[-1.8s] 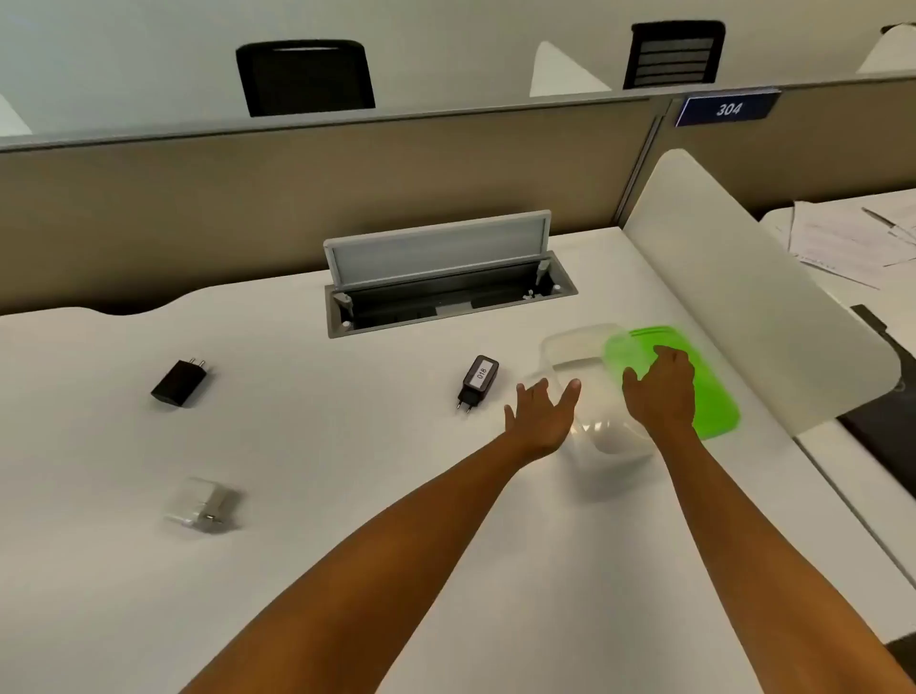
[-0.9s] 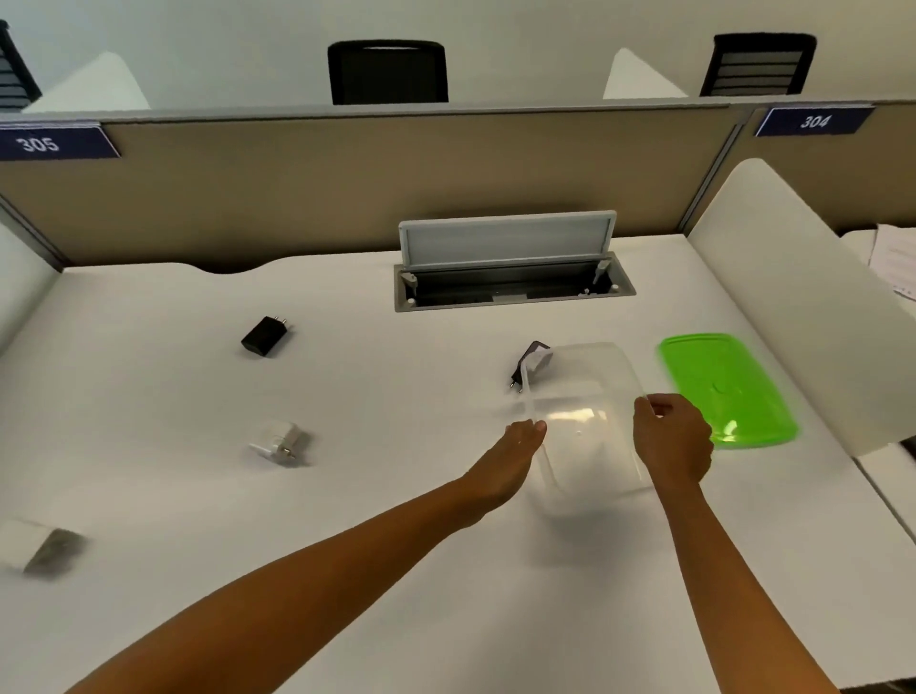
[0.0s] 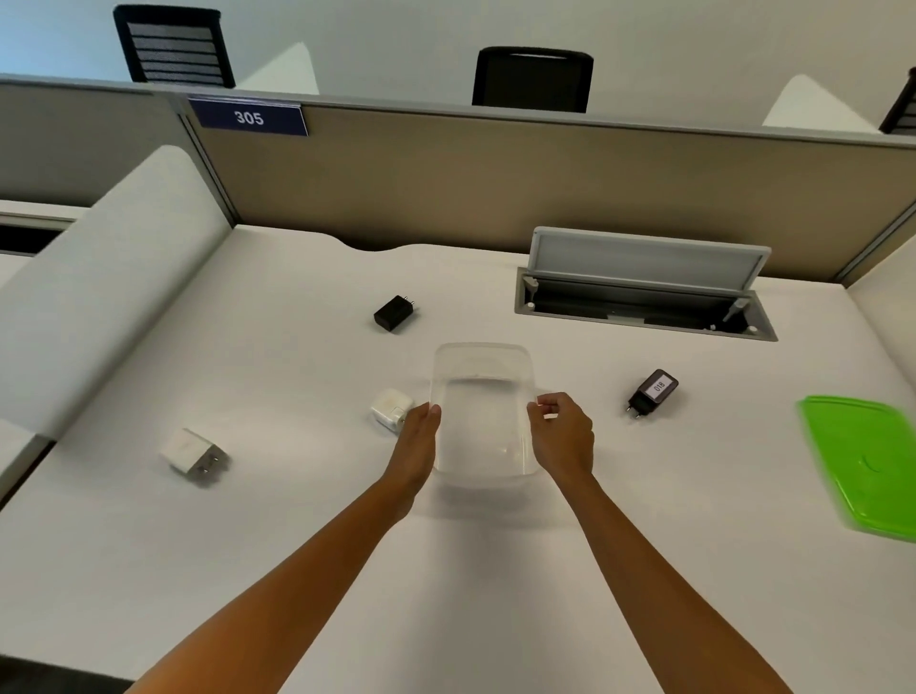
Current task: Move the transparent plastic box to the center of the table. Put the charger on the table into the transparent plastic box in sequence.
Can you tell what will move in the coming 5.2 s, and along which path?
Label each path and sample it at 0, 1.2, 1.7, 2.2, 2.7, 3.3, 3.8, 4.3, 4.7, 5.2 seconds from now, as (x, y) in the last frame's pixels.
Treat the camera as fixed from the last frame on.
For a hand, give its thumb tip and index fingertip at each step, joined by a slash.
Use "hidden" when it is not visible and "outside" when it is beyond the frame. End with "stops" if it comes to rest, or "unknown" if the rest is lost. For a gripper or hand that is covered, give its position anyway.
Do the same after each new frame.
black charger with white 018 label: (653, 392) (605, 378) (465, 443) (475, 462) stops
white rounded charger: (392, 411) (392, 411) (392, 411) (392, 411) (392, 411) (370, 380) (479, 427) stops
left hand: (436, 406)/(440, 405) (423, 422)/(421, 410) (423, 428)/(419, 416) (425, 428)/(419, 415) (397, 438)/(404, 440) (377, 454)/(386, 443) (421, 429)/(420, 419) (419, 427)/(421, 416) (370, 422)/(355, 405) (356, 427)/(337, 401)
right hand: (535, 403)/(539, 404) (599, 397)/(604, 378) (471, 458)/(465, 431) (477, 458)/(467, 453) (399, 391)/(380, 384) (385, 395)/(365, 359) (461, 428)/(488, 418) (478, 428)/(493, 431) (445, 336)/(459, 335) (365, 318)/(391, 292)

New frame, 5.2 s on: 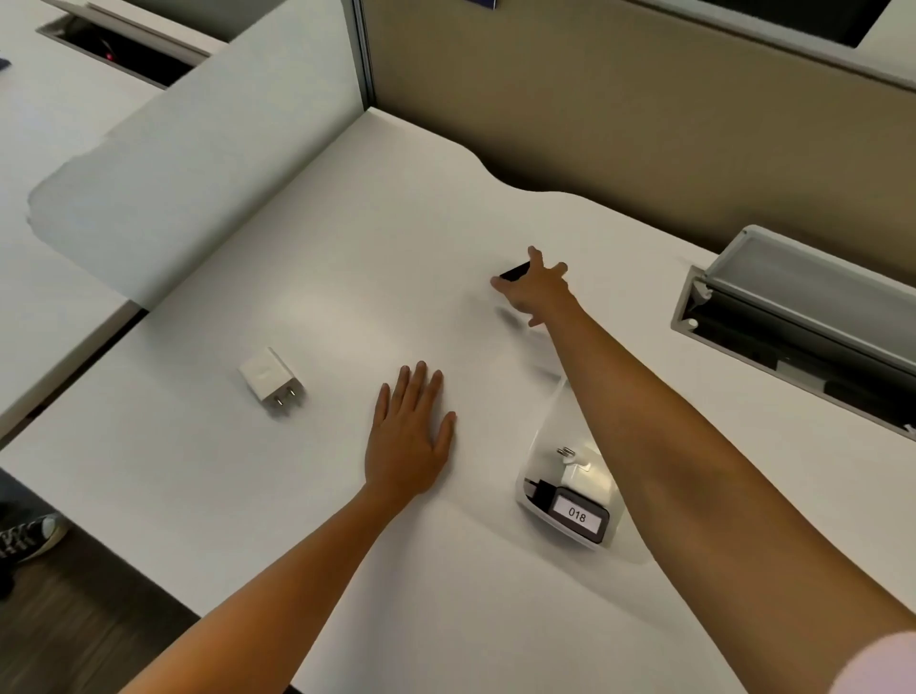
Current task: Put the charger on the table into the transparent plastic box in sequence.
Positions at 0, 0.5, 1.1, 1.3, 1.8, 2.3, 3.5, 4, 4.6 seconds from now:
small black charger: (515, 273) (506, 292) (607, 422) (597, 429) (597, 440) (610, 444) stops
white rectangular charger: (270, 378) (270, 378) (270, 378) (270, 378) (270, 378) (300, 377) (577, 382) (629, 413) (635, 419)
left hand: (447, 413)/(433, 371) (446, 412)/(431, 371) (447, 415)/(432, 374) (447, 416)/(432, 374) (447, 417)/(433, 375) (301, 389)/(305, 361) (588, 375)/(575, 374) (633, 395)/(603, 385) (624, 412)/(613, 384)
right hand: (492, 281)/(530, 255) (512, 307)/(513, 284) (605, 450)/(598, 410) (604, 451)/(591, 415) (607, 438)/(599, 410) (616, 452)/(607, 432) (652, 499)/(683, 466) (650, 493)/(681, 465) (678, 492)/(696, 468)

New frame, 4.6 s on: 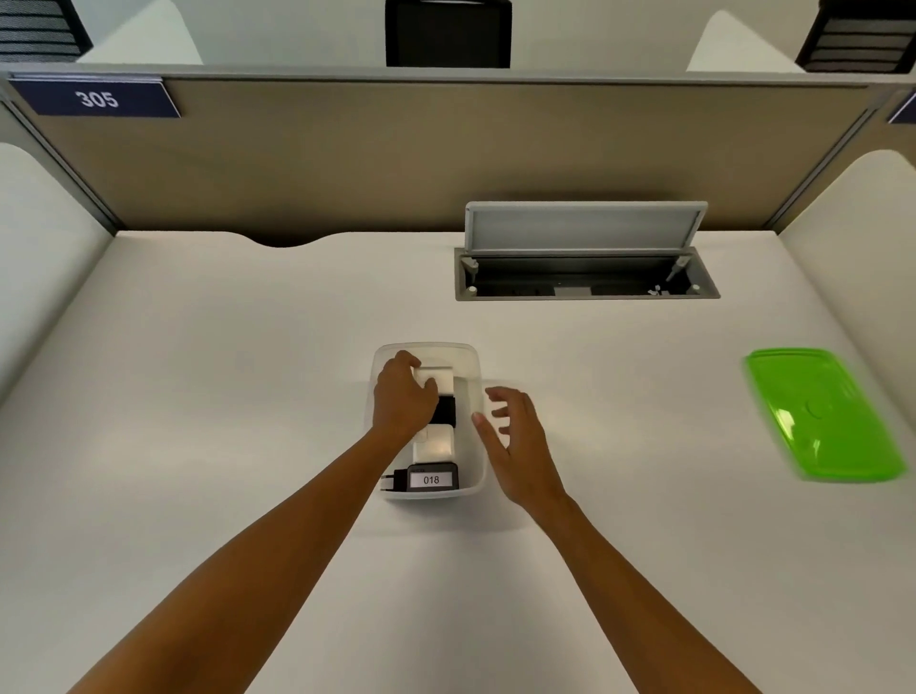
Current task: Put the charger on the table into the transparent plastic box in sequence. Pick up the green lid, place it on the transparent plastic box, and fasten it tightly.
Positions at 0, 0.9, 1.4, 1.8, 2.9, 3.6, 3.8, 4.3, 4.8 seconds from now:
green plastic lid: (820, 414) (820, 414) (728, 411) (630, 373) (448, 401) (432, 407) stops
left hand: (431, 380)/(416, 363) (500, 384)/(491, 358) (459, 389)/(449, 362) (402, 404)/(395, 377) (356, 443)/(366, 433) (372, 475)/(376, 475) (374, 479)/(374, 476) (374, 479)/(375, 480) (381, 481)/(372, 477)
right hand: (479, 416)/(488, 393) (738, 428)/(756, 415) (693, 429)/(681, 418) (625, 383)/(619, 369) (496, 401)/(496, 388) (468, 435)/(491, 417) (479, 451)/(486, 446) (470, 473)/(481, 467) (474, 472)/(484, 452)

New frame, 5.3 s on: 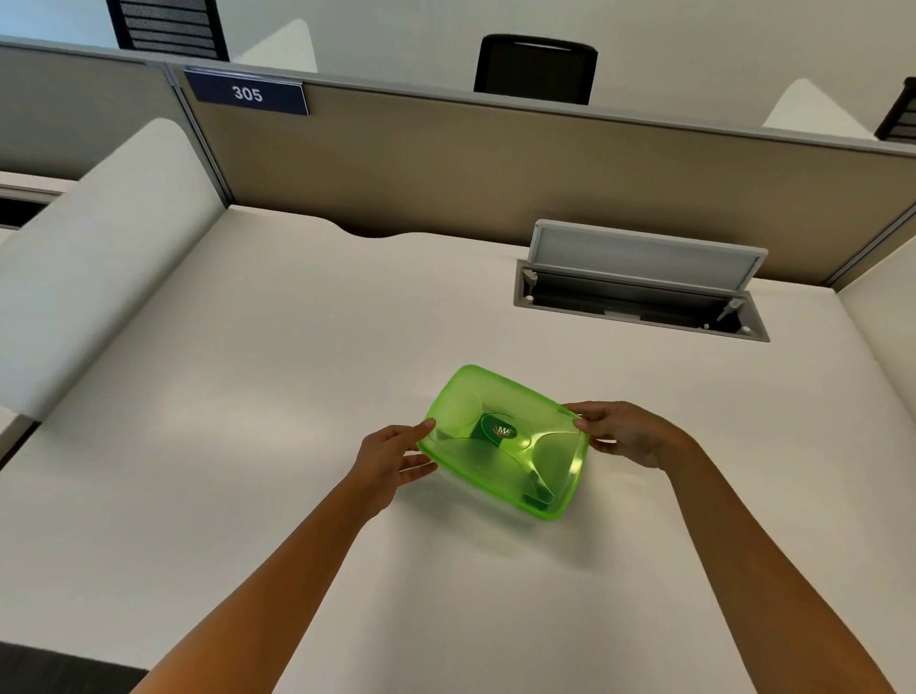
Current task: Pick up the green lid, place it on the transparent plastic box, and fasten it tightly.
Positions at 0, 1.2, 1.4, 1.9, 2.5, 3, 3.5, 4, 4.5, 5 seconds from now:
transparent plastic box: (504, 451) (507, 445) (507, 445) (508, 444) (507, 448) (507, 448) (507, 448) (511, 438) (528, 343) (524, 336)
green plastic lid: (504, 439) (507, 434) (508, 433) (510, 432) (509, 437) (510, 435) (508, 436) (513, 427) (531, 329) (526, 323)
left hand: (434, 428)/(425, 437) (450, 387)/(439, 419) (462, 359)/(446, 394) (463, 360)/(445, 387) (502, 408)/(483, 368) (495, 406)/(479, 374) (466, 394)/(465, 379) (448, 389)/(457, 386) (471, 304)/(486, 308) (467, 301)/(480, 308)
right hand: (575, 426)/(560, 411) (576, 399)/(566, 401) (575, 396)/(564, 397) (576, 394)/(574, 405) (521, 418)/(541, 388) (520, 416)/(542, 385) (544, 415)/(560, 390) (587, 408)/(582, 402) (598, 322)/(591, 317) (593, 314)/(588, 311)

